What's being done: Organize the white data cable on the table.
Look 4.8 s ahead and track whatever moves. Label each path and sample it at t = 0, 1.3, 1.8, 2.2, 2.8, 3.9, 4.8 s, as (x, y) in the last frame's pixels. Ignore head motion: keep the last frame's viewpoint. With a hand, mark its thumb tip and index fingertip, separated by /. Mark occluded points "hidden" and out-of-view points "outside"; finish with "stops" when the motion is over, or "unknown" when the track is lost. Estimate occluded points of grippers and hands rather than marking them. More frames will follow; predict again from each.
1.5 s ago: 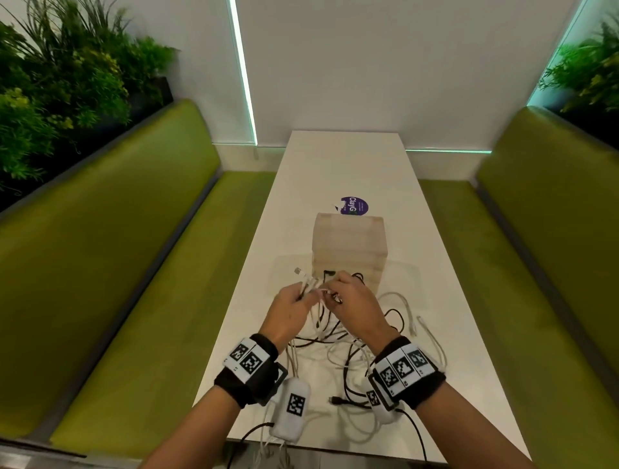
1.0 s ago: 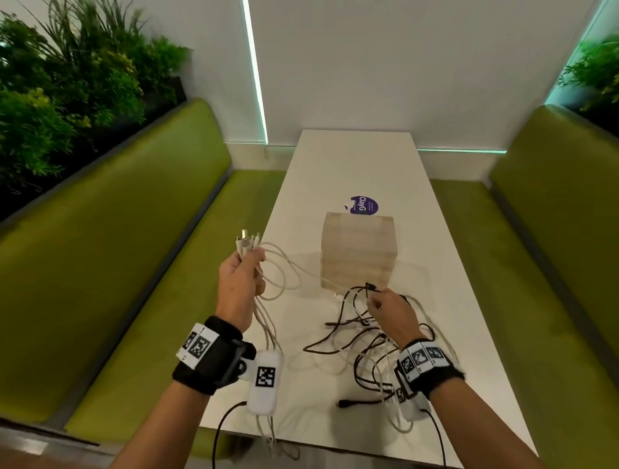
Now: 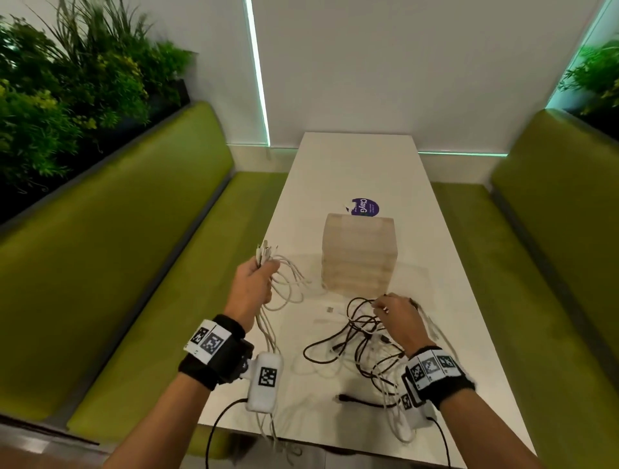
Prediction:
bundle of white data cables: (268, 282) (262, 333) (273, 352) (275, 350) (282, 352) (303, 354) (280, 341)
tangle of black data cables: (358, 340) (377, 360) stops
left hand: (275, 264)/(269, 273) (281, 293)/(275, 306) (293, 322)/(287, 333) (294, 321)/(293, 334) (302, 320)/(303, 332) (319, 321)/(322, 334) (287, 308)/(289, 315)
right hand: (377, 308)/(371, 307) (311, 445)/(313, 435) (349, 412)/(340, 402) (337, 453)/(330, 441) (313, 408)/(309, 412) (381, 309)/(378, 307) (449, 358)/(454, 357)

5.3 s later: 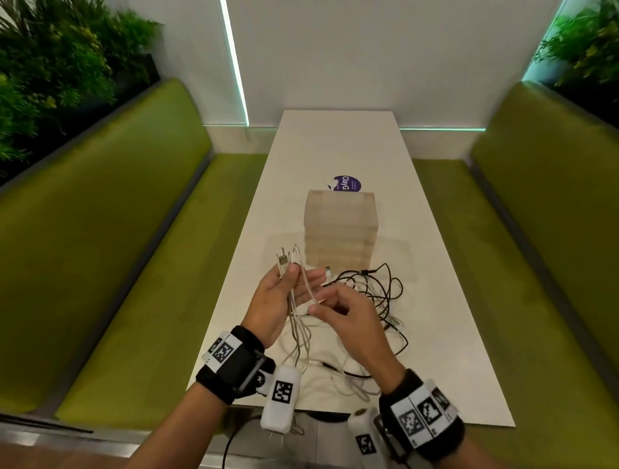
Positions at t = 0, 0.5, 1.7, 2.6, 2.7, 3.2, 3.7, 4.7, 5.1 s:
bundle of white data cables: (293, 300) (283, 302) (253, 296) (244, 285) (253, 289) (307, 302) (276, 302) (307, 328) (264, 321)
tangle of black data cables: (369, 302) (369, 302) (348, 309) (349, 311) (349, 309) (357, 322) (346, 315) (360, 343) (360, 343)
left hand: (293, 264)/(307, 271) (279, 256)/(290, 265) (251, 249)/(262, 253) (239, 249)/(242, 255) (252, 259)/(251, 266) (325, 288)/(320, 295) (292, 275)/(286, 284) (325, 326)/(323, 315) (282, 279)/(286, 272)
right hand: (309, 307)/(315, 302) (318, 309)/(319, 327) (353, 280)/(347, 296) (356, 286)/(355, 297) (354, 282)/(346, 289) (323, 291)/(320, 290) (342, 285)/(341, 289) (321, 316)/(328, 316) (328, 336)/(326, 340)

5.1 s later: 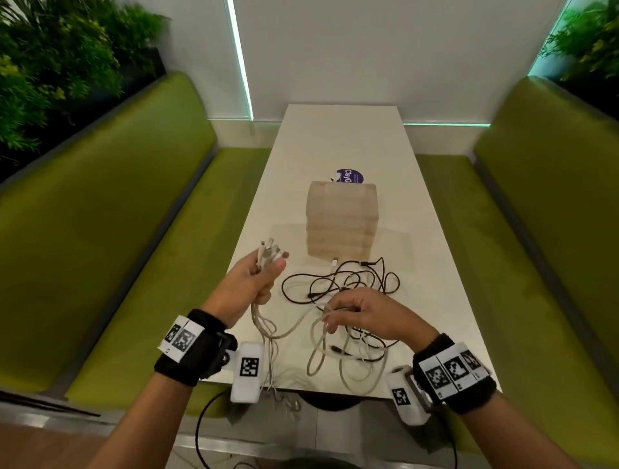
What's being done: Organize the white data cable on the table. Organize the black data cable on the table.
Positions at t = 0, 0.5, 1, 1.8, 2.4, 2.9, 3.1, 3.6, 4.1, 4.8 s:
bundle of white data cables: (266, 302) (265, 306) (267, 300) (270, 305) (296, 292) (302, 288) (287, 286) (294, 283) (277, 280) (283, 273)
tangle of black data cables: (350, 290) (350, 290) (350, 290) (350, 290) (355, 293) (349, 298) (339, 301) (339, 301) (339, 301) (341, 290)
left hand: (284, 261)/(288, 256) (281, 258)/(287, 267) (281, 255)/(275, 267) (289, 266)/(287, 273) (326, 269)/(326, 270) (327, 265)/(320, 277) (302, 258)/(309, 260) (302, 255)/(319, 254) (270, 242)/(280, 248) (305, 255)/(309, 255)
right hand: (327, 317)/(325, 321) (334, 425)/(320, 407) (333, 393)/(328, 394) (396, 300)/(392, 302) (375, 252)/(379, 254) (378, 272)/(378, 280) (386, 253)/(377, 242) (301, 251)/(300, 236) (295, 291)/(293, 277) (324, 248)/(325, 268)

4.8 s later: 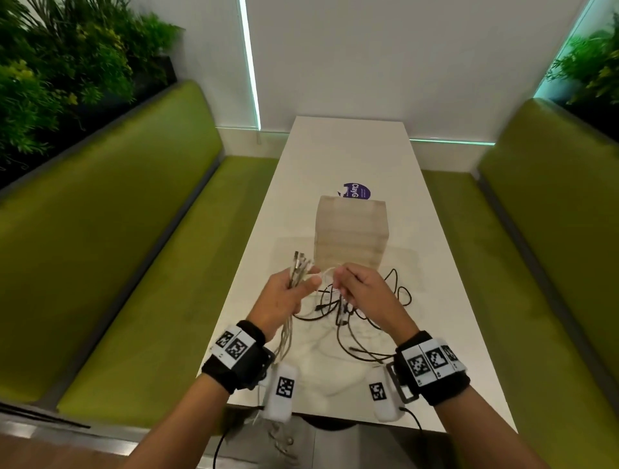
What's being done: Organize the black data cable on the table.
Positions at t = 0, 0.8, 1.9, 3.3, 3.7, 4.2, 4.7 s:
bundle of white data cables: (294, 292) (312, 296) (313, 288) (319, 285) (323, 280) (283, 279) (298, 279)
tangle of black data cables: (356, 314) (357, 332) (365, 322) (362, 314) (366, 316) (365, 311) (368, 310)
left hand: (318, 275)/(321, 274) (329, 294)/(317, 310) (333, 284)/(323, 296) (340, 283)/(335, 292) (338, 273)/(337, 286) (298, 263)/(302, 277) (307, 268)/(309, 283)
right hand: (336, 268)/(337, 289) (334, 290)/(339, 302) (344, 289)/(338, 294) (353, 282)/(339, 272) (352, 281)/(343, 274) (356, 281)/(361, 281) (371, 277)/(366, 271)

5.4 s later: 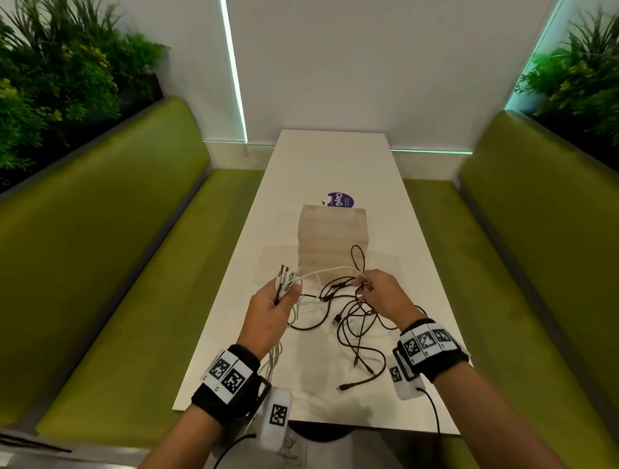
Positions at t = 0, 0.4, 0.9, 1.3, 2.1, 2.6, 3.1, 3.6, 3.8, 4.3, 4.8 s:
bundle of white data cables: (286, 292) (283, 293) (291, 297) (305, 317) (267, 326) (274, 323) (263, 315) (269, 314) (282, 312) (286, 312) (267, 311)
tangle of black data cables: (352, 314) (349, 312) (353, 326) (363, 334) (356, 322) (356, 322) (347, 322) (345, 318) (347, 327) (358, 322) (342, 329)
left hand: (297, 283)/(287, 302) (292, 282)/(282, 299) (302, 292)/(292, 306) (322, 317)/(319, 326) (287, 283)/(285, 300) (296, 285)/(294, 302) (280, 284)/(281, 293) (278, 283)/(284, 288) (289, 282)/(301, 286) (289, 280)/(304, 286) (278, 276)/(286, 285)
right hand: (366, 290)/(354, 287) (369, 287)/(353, 286) (356, 288)/(348, 251) (329, 323)/(320, 332) (358, 455)/(303, 399) (309, 391)/(282, 382) (348, 296)/(337, 292) (350, 291)/(345, 292) (319, 302)/(316, 303) (296, 308)/(296, 319) (330, 277)/(326, 301)

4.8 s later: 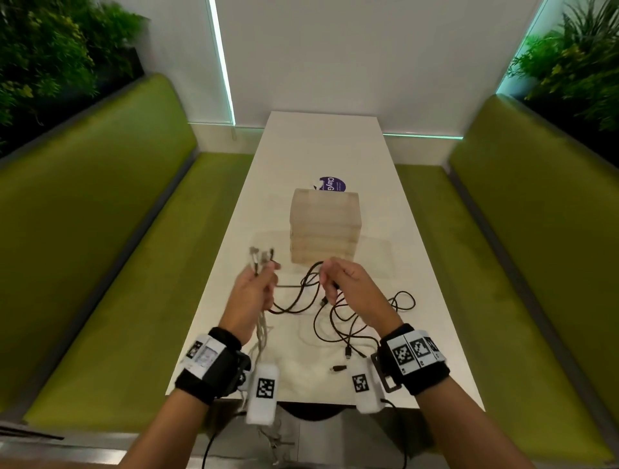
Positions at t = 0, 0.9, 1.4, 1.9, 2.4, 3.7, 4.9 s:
bundle of white data cables: (260, 295) (242, 290) (261, 292) (241, 293) (277, 291) (301, 278) (303, 307)
tangle of black data cables: (339, 311) (333, 308) (331, 313) (334, 311) (330, 318) (330, 302) (322, 347)
left hand: (271, 260)/(280, 269) (253, 252)/(248, 268) (279, 259)/(269, 272) (259, 254)/(249, 269) (303, 264)/(294, 277) (324, 263)/(309, 279) (323, 327)/(307, 332)
right hand: (324, 261)/(320, 285) (322, 285)/(313, 298) (314, 299)/(313, 304) (328, 269)/(319, 276) (311, 274)/(310, 288) (325, 261)/(321, 257) (306, 328)/(299, 284)

